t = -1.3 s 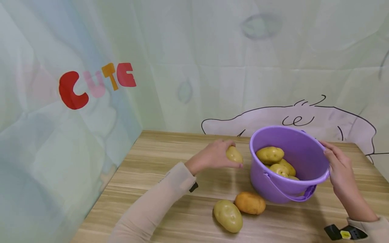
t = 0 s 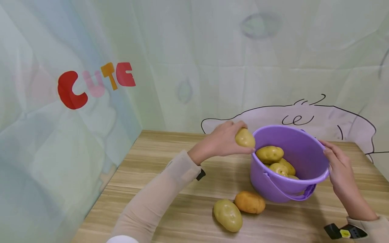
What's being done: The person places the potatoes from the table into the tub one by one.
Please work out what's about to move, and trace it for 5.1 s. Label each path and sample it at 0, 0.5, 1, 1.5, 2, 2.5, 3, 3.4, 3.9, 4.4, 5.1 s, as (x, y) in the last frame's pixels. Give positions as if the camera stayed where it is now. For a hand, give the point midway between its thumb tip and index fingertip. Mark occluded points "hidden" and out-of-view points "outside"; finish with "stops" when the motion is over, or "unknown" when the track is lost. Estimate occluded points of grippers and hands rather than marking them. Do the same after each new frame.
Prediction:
pale yellow potato: (245, 139) (256, 138) (266, 144) (271, 147) (277, 149) (278, 152) (271, 156) (266, 159) stops
left hand: (241, 140) (253, 139) (264, 143) (268, 147) (274, 148) (275, 151) (275, 149) (270, 148) (265, 147) (256, 149) (244, 160)

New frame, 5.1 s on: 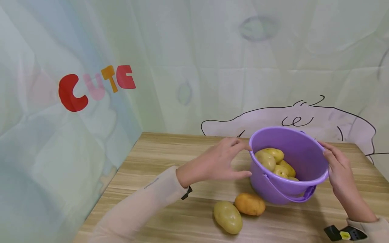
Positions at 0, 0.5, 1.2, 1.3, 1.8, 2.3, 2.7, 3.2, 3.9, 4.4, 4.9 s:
left hand: (243, 161) (233, 170) (224, 190) (224, 193) (224, 204) (225, 208) (225, 211) (226, 215) (226, 217) stops

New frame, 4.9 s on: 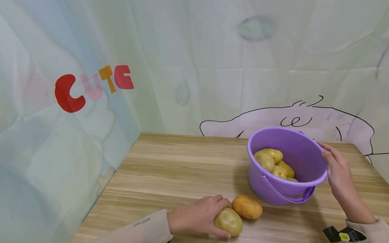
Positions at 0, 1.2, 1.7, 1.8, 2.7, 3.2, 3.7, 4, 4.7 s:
large greenish-yellow potato: (228, 222) (223, 205) (221, 193) (221, 191) (227, 178) (233, 174) (245, 167) (255, 164) (276, 158)
left hand: (223, 220) (217, 204) (217, 192) (216, 190) (221, 177) (227, 173) (240, 166) (249, 163) (269, 158)

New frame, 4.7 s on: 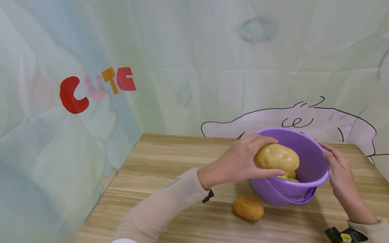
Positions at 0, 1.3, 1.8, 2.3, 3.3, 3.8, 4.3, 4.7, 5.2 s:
large greenish-yellow potato: (277, 159) (298, 160) (299, 165) (298, 169) stops
left hand: (270, 158) (289, 158) (292, 163) (294, 163) (291, 170) (277, 174) (264, 181) (258, 186) (252, 186)

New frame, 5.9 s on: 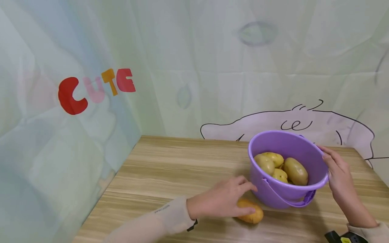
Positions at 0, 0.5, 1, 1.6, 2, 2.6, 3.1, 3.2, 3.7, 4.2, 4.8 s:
orange-brown potato: (249, 211) (250, 212) (252, 213) (252, 213) (252, 213) (252, 211) (247, 201) (246, 200) (244, 192) (238, 182) (239, 167)
left hand: (248, 199) (249, 207) (250, 210) (250, 212) (248, 213) (247, 211) (244, 202) (243, 200) (240, 193) (234, 183) (236, 168)

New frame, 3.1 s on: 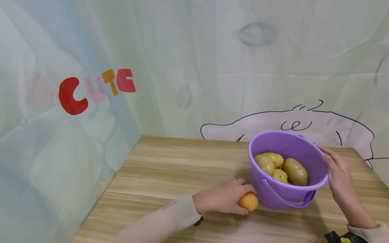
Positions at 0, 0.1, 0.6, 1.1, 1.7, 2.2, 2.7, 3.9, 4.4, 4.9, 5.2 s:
orange-brown potato: (247, 201) (246, 200) (244, 193) (238, 182) (239, 167) (242, 157) (248, 150) (279, 150) (285, 153) (290, 155) (297, 166)
left hand: (244, 202) (243, 201) (240, 194) (234, 183) (236, 168) (239, 158) (246, 150) (277, 152) (283, 154) stops

